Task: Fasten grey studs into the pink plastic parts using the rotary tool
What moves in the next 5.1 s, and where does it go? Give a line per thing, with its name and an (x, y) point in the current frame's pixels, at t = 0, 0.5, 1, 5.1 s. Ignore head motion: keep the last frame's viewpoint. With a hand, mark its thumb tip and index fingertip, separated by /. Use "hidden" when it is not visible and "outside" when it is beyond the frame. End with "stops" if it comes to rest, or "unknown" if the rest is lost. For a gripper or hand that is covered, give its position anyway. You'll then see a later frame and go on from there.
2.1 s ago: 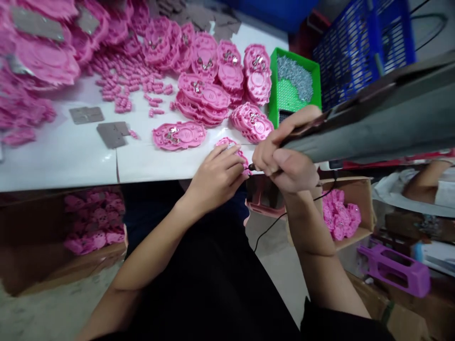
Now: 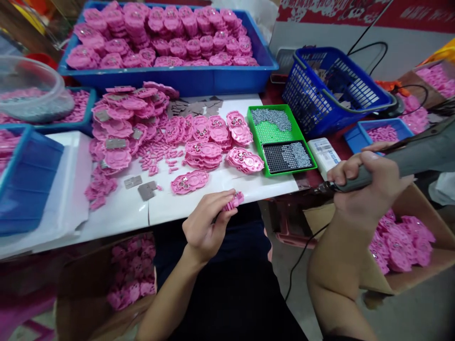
grey electric rotary screwdriver: (398, 165) (384, 164) hidden (352, 171)
pink plastic part with grey plate: (232, 201) (229, 205) (237, 193) (212, 200)
left hand: (233, 207)/(235, 197) (230, 209)/(231, 201) (242, 211)/(250, 208) (220, 210)/(224, 207)

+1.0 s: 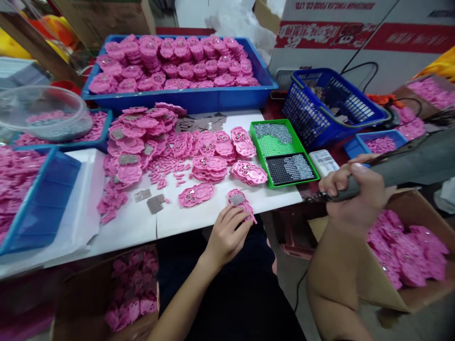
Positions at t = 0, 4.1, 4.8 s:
grey electric rotary screwdriver: hidden (350, 186) (392, 154)
pink plastic part with grey plate: (241, 206) (218, 215) (238, 198)
left hand: (246, 223)/(255, 221) (225, 224)/(229, 220) (291, 222)/(291, 208)

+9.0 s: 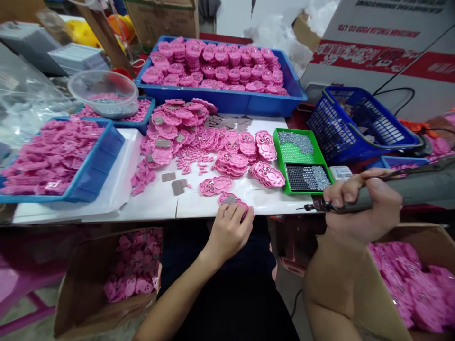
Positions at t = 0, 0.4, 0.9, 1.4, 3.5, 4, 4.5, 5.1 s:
grey electric rotary screwdriver: (402, 188) (392, 188) (367, 189) (341, 183) (364, 173) (347, 166) (341, 164) (340, 162)
pink plastic part with grey plate: (233, 205) (241, 206) (243, 211) (242, 210) (270, 210) stops
left hand: (249, 218)/(256, 208) (247, 229)/(260, 217) (244, 232)/(258, 228) (242, 234)/(255, 228) (269, 216)/(273, 192) (268, 218)/(268, 183) stops
right hand: (367, 182)/(368, 174) (363, 179)/(362, 174) (347, 179)/(348, 176) (330, 169)/(333, 174) (377, 184)/(310, 176) (346, 187)/(304, 174) (328, 171)/(299, 171) (312, 160)/(289, 170)

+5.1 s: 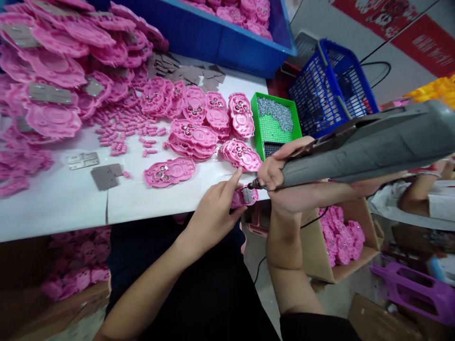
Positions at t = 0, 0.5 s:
grey electric rotary screwdriver: (359, 152) (356, 167)
right hand: (317, 146)/(277, 155) (359, 166)/(309, 159)

